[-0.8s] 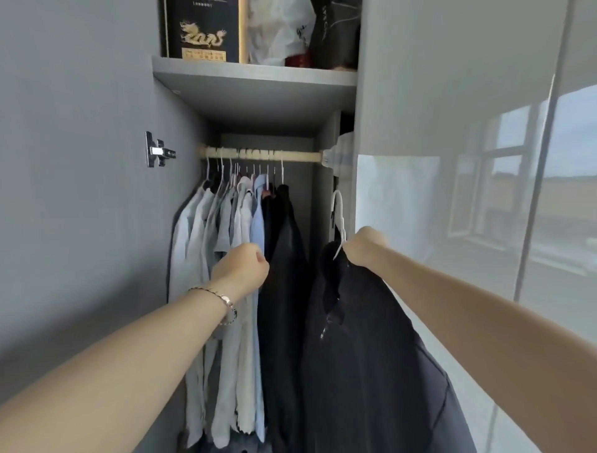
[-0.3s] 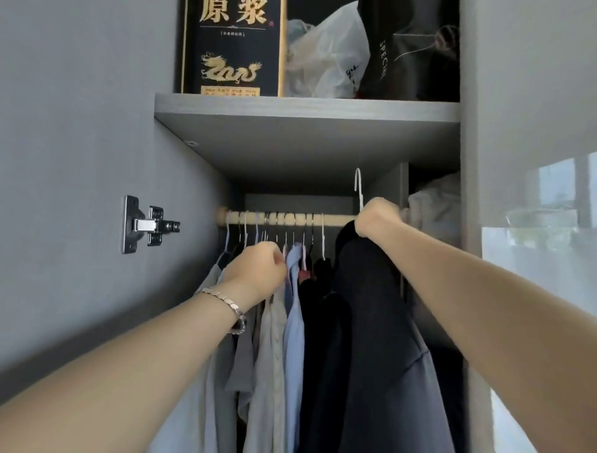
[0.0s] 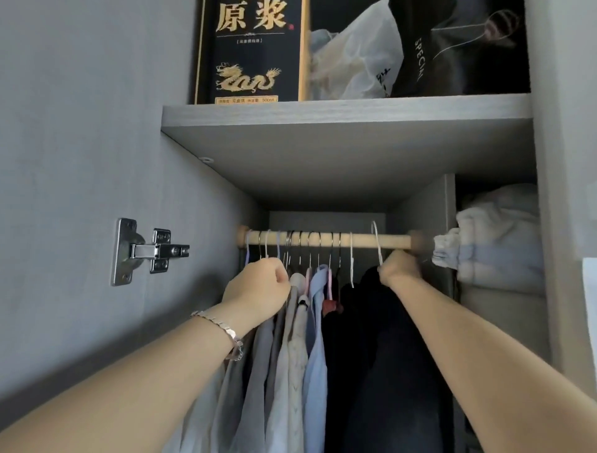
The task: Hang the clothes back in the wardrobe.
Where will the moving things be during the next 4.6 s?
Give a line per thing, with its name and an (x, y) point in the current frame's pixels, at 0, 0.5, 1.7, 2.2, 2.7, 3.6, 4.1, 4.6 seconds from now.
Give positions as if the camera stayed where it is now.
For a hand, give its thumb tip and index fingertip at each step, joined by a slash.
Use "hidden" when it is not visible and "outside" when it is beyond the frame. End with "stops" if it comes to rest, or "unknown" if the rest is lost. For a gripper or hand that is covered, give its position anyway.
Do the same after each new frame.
dark jacket on white hanger: (396, 364) (406, 398) (462, 418) (434, 425) (434, 425) (434, 425) (437, 406) (406, 352)
white T-shirt on blue hanger: (196, 420) (196, 420) (316, 417) (284, 405) (250, 394) (238, 379) (235, 400) (235, 371)
bunch of shirts on hangers: (285, 374) (285, 374) (381, 391) (350, 395) (318, 394) (325, 385) (332, 369) (318, 371)
left hand: (282, 275)/(288, 283) (282, 291)/(290, 291) (366, 324)/(359, 304) (336, 300)/(326, 306) (284, 300)/(274, 290) (286, 287)/(283, 296) (291, 281)/(291, 267) (265, 279)/(266, 275)
right hand: (387, 272)/(394, 268) (385, 321)/(396, 306) (392, 290)/(401, 288) (347, 302)/(365, 297) (336, 312)/(345, 294) (323, 301)/(332, 286) (388, 305)/(386, 303) (341, 290)/(348, 283)

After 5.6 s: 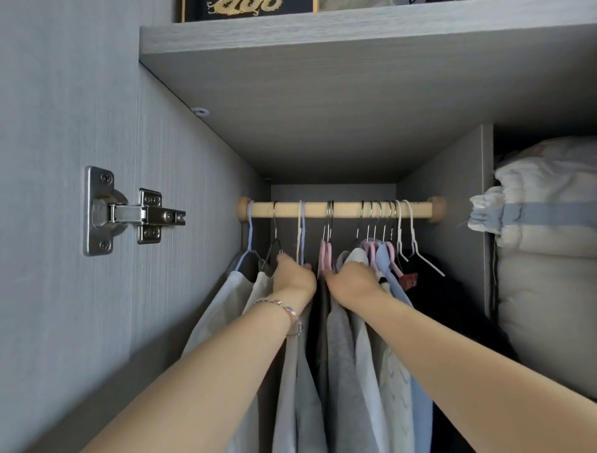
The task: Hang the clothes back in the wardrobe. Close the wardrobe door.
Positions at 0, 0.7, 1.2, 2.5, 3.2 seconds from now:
bunch of shirts on hangers: (345, 369) (347, 365) (348, 375) outside outside
left hand: (303, 263)/(296, 261) (323, 263)/(295, 260) (282, 274)/(285, 268) unknown
right hand: (324, 264)/(338, 280) (334, 271)/(348, 266) (317, 283)/(339, 269) unknown

